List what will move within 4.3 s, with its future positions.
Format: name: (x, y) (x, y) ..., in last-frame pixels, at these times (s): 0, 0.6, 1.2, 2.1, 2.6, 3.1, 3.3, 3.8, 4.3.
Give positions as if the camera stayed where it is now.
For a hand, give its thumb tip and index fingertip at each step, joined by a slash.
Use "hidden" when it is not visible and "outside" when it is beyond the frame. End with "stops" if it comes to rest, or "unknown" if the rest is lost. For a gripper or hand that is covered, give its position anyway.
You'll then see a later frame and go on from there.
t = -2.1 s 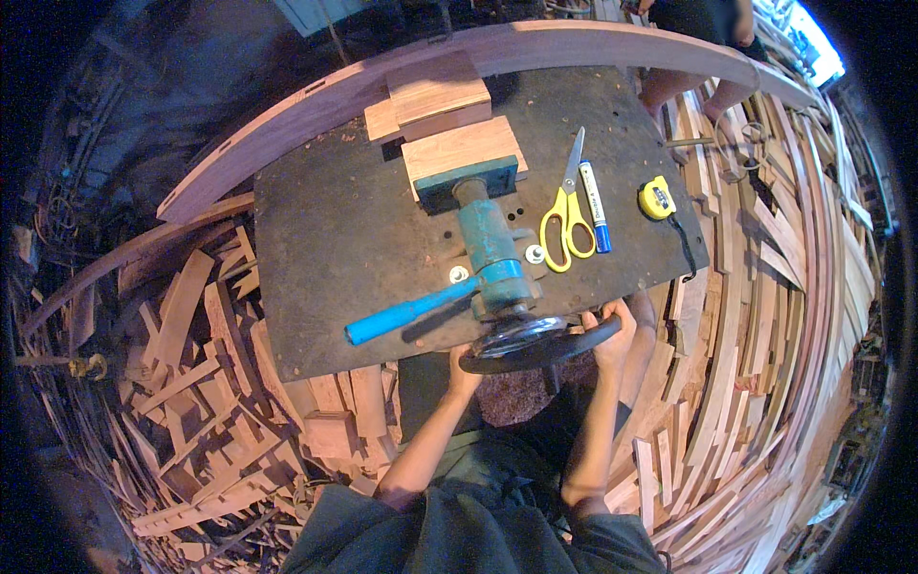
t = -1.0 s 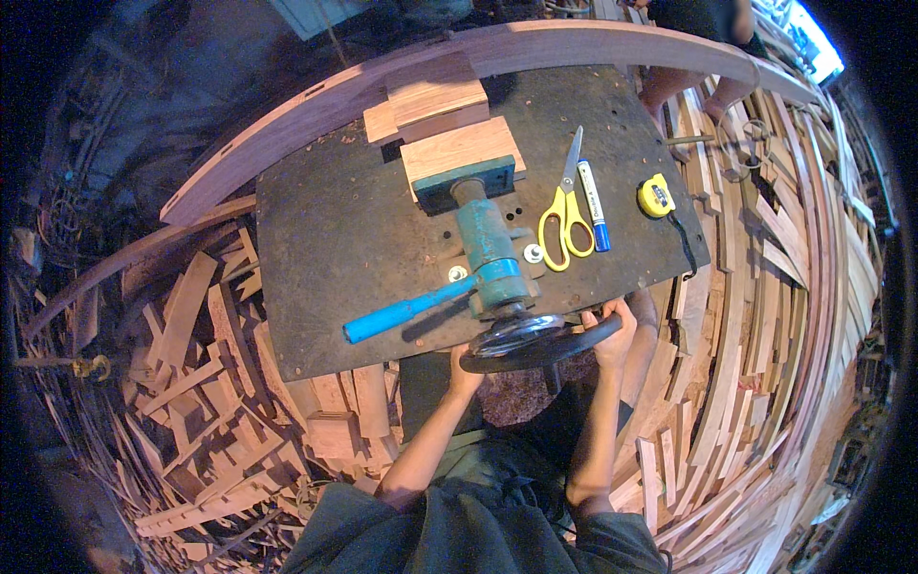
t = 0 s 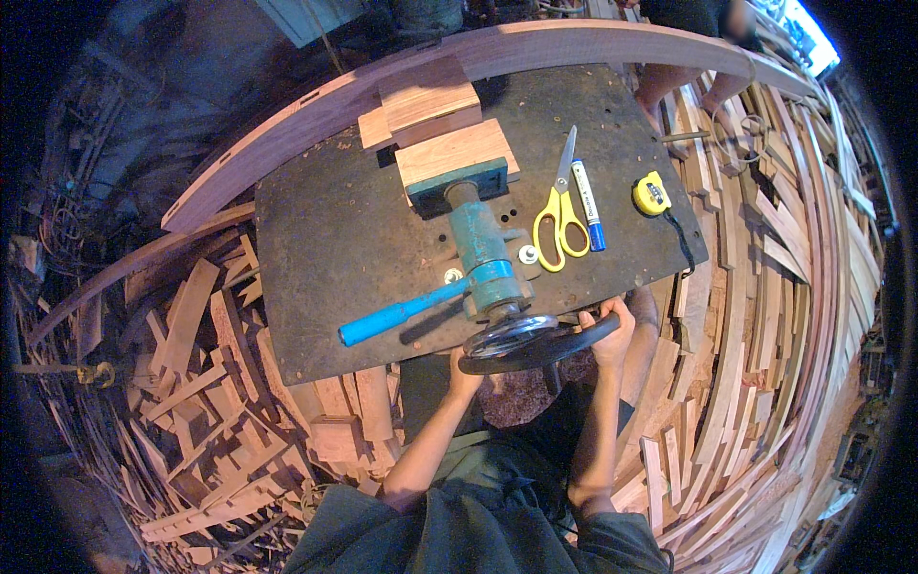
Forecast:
large black handwheel: (539, 349) (541, 348) (544, 333) (536, 320) (537, 327) (533, 343) (539, 349) (534, 347) (527, 345)
left hand: (494, 348)/(489, 335) (493, 347)/(491, 337) (490, 336)/(492, 340) (477, 348)/(473, 332) (478, 337)/(480, 339) (483, 343)/(486, 343) (486, 350)/(488, 351) (480, 349)/(482, 340) (476, 367)/(467, 358)
right hand: (579, 314)/(605, 322) (580, 314)/(606, 321) (583, 305)/(606, 315) (582, 305)/(604, 308) (580, 307)/(604, 314) (597, 307)/(603, 317) (600, 311)/(606, 319) (599, 302)/(601, 315) (583, 301)/(580, 310)

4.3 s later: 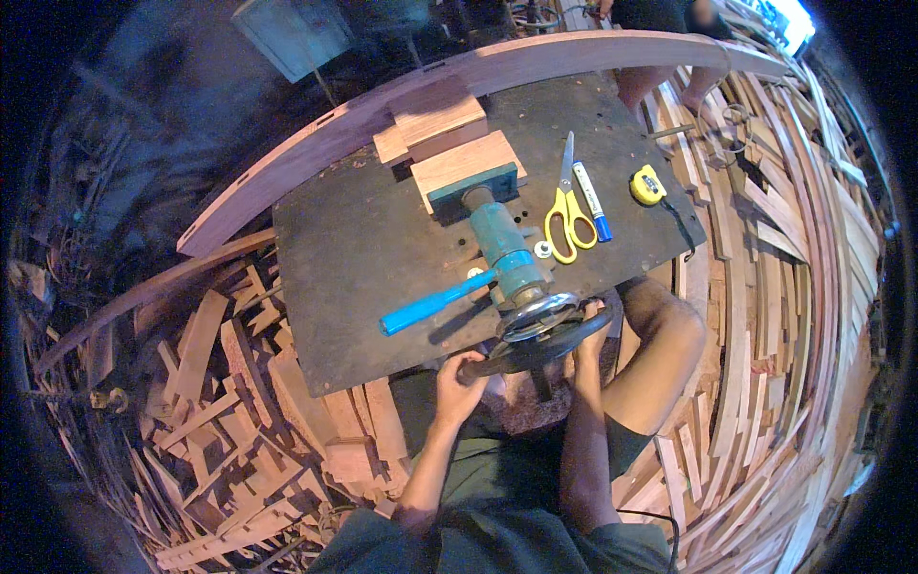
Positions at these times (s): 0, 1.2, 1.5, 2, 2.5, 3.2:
large black handwheel: (535, 349) (539, 352) (559, 379) (555, 372) (555, 372) (547, 385)
left hand: (488, 372)/(478, 364) (238, 116)/(244, 133) (242, 139)/(249, 151) (243, 135)/(253, 154) (240, 138)/(250, 158) (178, 206)/(189, 215)
right hand: (586, 302)/(584, 311) (586, 306)/(582, 314) (600, 318)/(594, 323) (605, 314)/(600, 315) (603, 316)/(601, 313) (597, 307)/(596, 306)

